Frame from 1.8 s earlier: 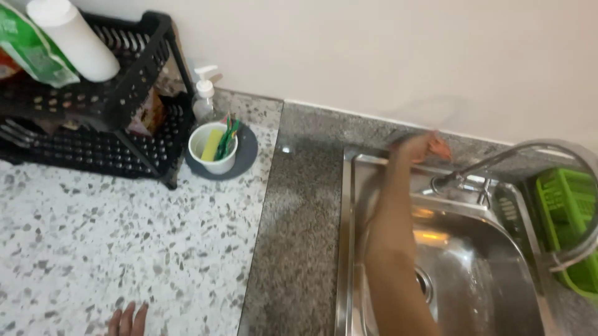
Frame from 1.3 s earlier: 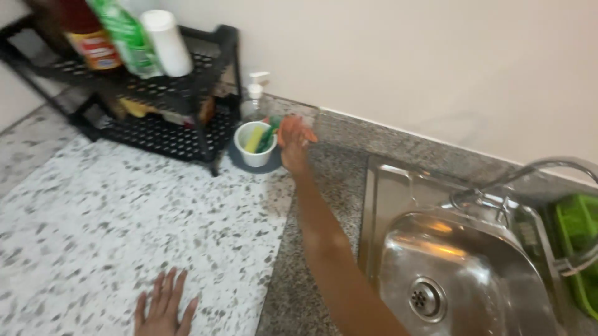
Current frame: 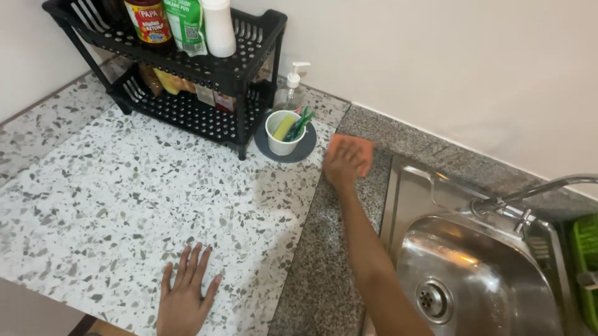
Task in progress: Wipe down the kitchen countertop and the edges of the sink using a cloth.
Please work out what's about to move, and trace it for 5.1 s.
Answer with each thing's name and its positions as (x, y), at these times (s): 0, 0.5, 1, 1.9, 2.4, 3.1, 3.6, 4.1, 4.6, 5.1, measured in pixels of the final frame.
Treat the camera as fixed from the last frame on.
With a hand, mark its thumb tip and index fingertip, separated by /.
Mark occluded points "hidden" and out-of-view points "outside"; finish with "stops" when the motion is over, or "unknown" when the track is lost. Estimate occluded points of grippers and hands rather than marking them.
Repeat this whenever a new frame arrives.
orange cloth: (351, 154) (366, 166) (327, 303) (365, 260) (373, 222) (340, 287) outside outside (269, 327) (318, 260)
right hand: (327, 152)/(347, 142) (349, 169)/(361, 153) (320, 315)/(321, 291) (345, 251)/(366, 231) (354, 214)/(369, 197) (308, 281)/(337, 260) outside/(329, 331) (258, 332)/(236, 325) (294, 320)/(302, 292) (292, 252)/(306, 236)

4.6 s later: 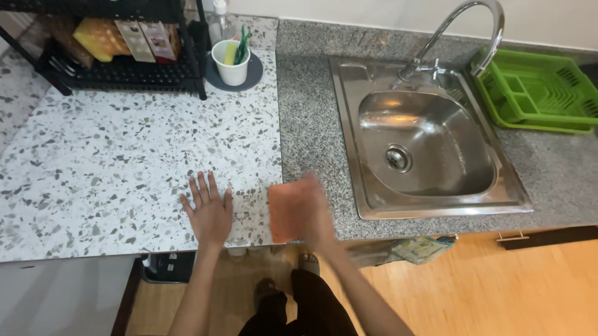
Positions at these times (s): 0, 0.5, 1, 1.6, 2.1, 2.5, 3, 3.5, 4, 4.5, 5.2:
orange cloth: (292, 211) (310, 154) (307, 182) (319, 223) (353, 220) (362, 199) (346, 162) (365, 203) (433, 217) (366, 214) (354, 204)
right hand: (309, 193)/(306, 180) (286, 158)/(293, 137) (303, 166)/(294, 184) (307, 275)/(297, 211) (355, 209)/(359, 204) (339, 201)/(346, 178) (326, 161)/(334, 142) (342, 197)/(355, 181) (413, 200)/(417, 190) (356, 220)/(347, 207) (336, 206)/(341, 186)

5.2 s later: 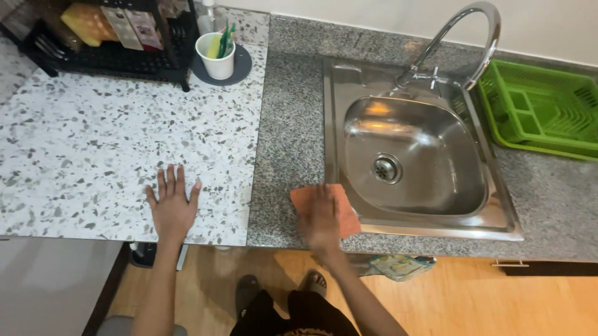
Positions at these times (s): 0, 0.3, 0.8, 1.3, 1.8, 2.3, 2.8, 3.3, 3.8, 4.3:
orange cloth: (325, 210) (323, 229) (372, 218) (414, 229) (331, 239) (331, 217) (318, 217) (268, 214) (265, 215) (271, 211)
left hand: (199, 183)/(180, 169) (197, 183)/(180, 169) (198, 184)/(181, 169) (198, 182)/(179, 168) (195, 187)/(177, 167) (192, 181)/(177, 167) (202, 187)/(190, 171) (265, 203)/(273, 199) (248, 195)/(247, 196) (253, 199)/(254, 195)
right hand: (306, 210)/(314, 191) (297, 243)/(300, 216) (348, 207)/(361, 192) (389, 205)/(404, 199) (312, 247)/(308, 227) (372, 204)/(363, 197) (319, 207)/(325, 191) (291, 201)/(287, 185) (293, 211)/(292, 200) (294, 217)/(297, 205)

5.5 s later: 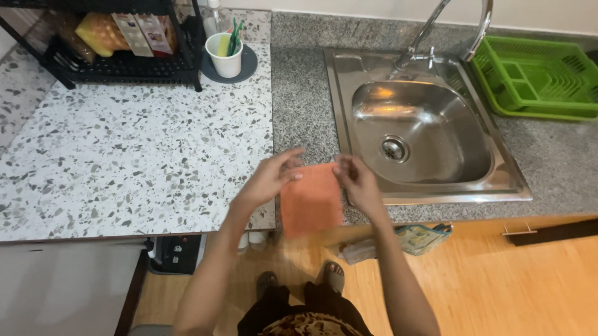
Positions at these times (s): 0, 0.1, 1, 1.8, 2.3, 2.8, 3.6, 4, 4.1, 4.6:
orange cloth: (310, 199) (308, 202) (383, 201) (391, 211) (497, 194) (537, 181) (502, 135) (510, 155) (509, 150) (512, 118)
left hand: (304, 181)/(304, 150) (299, 176)/(289, 150) (281, 175)/(269, 157) (291, 176)/(275, 161) (362, 191)/(341, 168) (367, 188)/(344, 169) (370, 193)/(350, 170) stops
right hand: (329, 170)/(335, 158) (317, 174)/(332, 157) (347, 185)/(362, 167) (364, 212)/(368, 191) (490, 180)/(490, 176) (521, 169)/(525, 156) (489, 120)/(512, 122) (489, 150)/(506, 134) (490, 151)/(501, 130) (515, 106)/(509, 103)

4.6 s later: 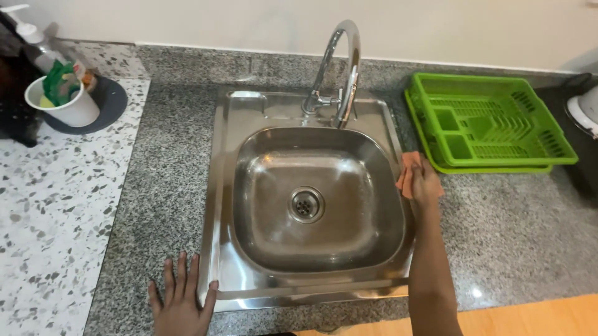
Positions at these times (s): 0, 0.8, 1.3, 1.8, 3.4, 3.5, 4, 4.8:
orange cloth: (417, 175) (438, 243) (275, 302) (260, 334) (136, 202) (118, 247) outside outside
left hand: (215, 284)/(194, 254) (214, 279)/(195, 250) (208, 281)/(188, 251) (215, 298)/(199, 267) (151, 200)/(141, 177) (134, 245)/(132, 216) outside outside
right hand: (418, 163)/(415, 156) (426, 234)/(437, 220) (253, 314)/(255, 294) (283, 323)/(275, 328) (221, 265)/(242, 241) stops

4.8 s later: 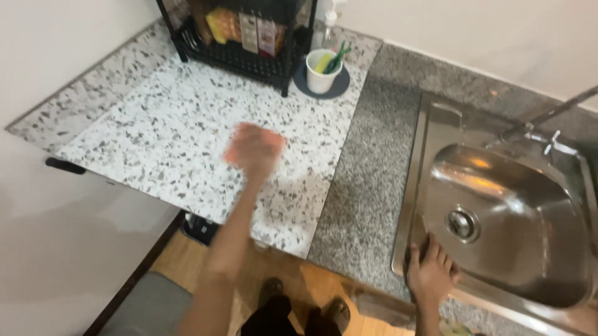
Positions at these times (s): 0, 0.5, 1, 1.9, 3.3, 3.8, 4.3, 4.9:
orange cloth: (254, 147) (331, 220) (331, 241) (196, 163) (336, 212) (339, 135) (374, 231) (394, 153)
left hand: (273, 139)/(245, 142) (353, 286)/(348, 230) (324, 234)/(335, 229) (211, 160)/(195, 147) (341, 219)/(352, 194) (355, 140)/(344, 118) (390, 248)/(389, 213) (403, 160)/(400, 140)

